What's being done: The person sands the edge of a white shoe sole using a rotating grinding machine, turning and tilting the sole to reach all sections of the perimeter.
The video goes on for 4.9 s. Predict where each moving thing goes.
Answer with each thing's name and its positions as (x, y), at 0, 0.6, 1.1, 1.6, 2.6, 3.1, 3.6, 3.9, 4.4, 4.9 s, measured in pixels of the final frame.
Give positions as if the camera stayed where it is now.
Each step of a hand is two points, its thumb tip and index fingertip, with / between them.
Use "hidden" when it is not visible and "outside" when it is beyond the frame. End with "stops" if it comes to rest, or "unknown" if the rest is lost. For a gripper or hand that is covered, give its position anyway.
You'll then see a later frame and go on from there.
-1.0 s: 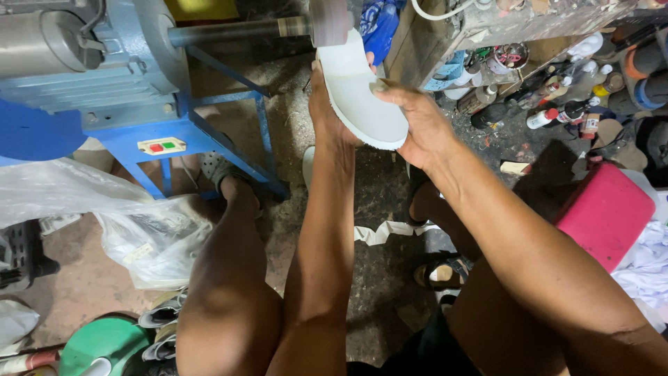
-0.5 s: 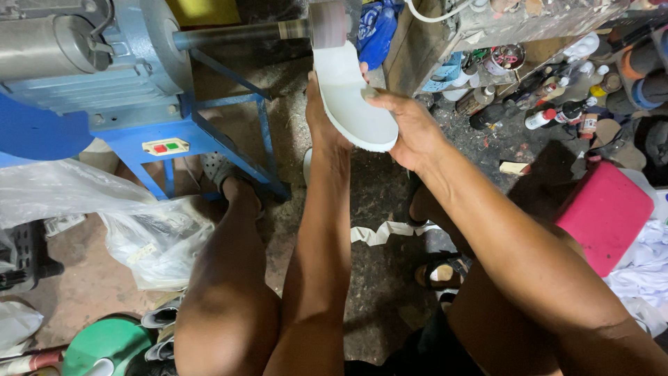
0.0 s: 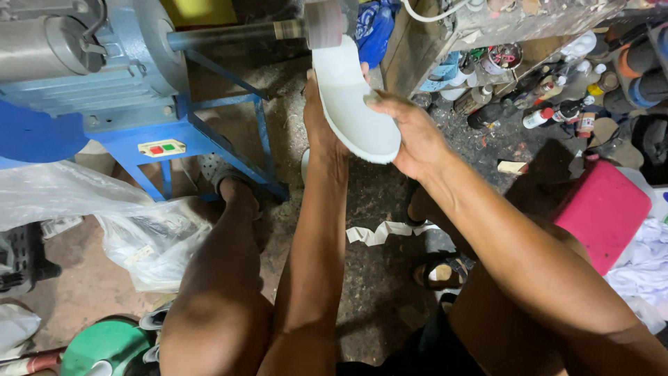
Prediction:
white shoe sole: (348, 97) (334, 83) (320, 71) (321, 69) (328, 106) (333, 101) (379, 128) (420, 105) (449, 138) (449, 90)
left hand: (309, 73)/(342, 57) (294, 61)/(326, 46) (283, 51)/(309, 35) (285, 39)/(312, 23) (291, 78)/(321, 61) (290, 66)/(325, 53) (320, 100)/(317, 83) (342, 140)/(321, 122) (387, 188)/(382, 162) (418, 169)/(415, 155)
right hand: (372, 103)/(356, 95) (356, 91)/(343, 87) (339, 70)/(332, 69) (338, 64)/(330, 62) (356, 128)/(341, 116) (357, 120)/(342, 110) (421, 142)/(415, 121) (481, 101)/(494, 82) (522, 27)/(517, 30) (502, 26)/(454, 27)

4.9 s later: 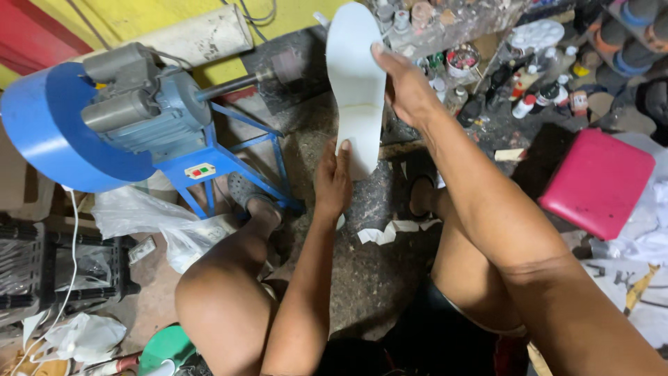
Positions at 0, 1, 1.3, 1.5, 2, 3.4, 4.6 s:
white shoe sole: (357, 92) (307, 78) (310, 87) (313, 93) (337, 96) (357, 79) (272, 131)
left hand: (343, 143)/(350, 139) (309, 132)/(312, 125) (297, 130)/(313, 132) (299, 135)/(316, 130) (293, 135)/(325, 132) (336, 164)/(303, 117) (253, 133)/(289, 125)
right hand: (374, 49)/(358, 56) (331, 121)/(324, 119) (333, 111)/(327, 123) (330, 118)/(326, 118) (345, 93)/(338, 93) (375, 108)/(332, 61) (301, 229)/(279, 138)

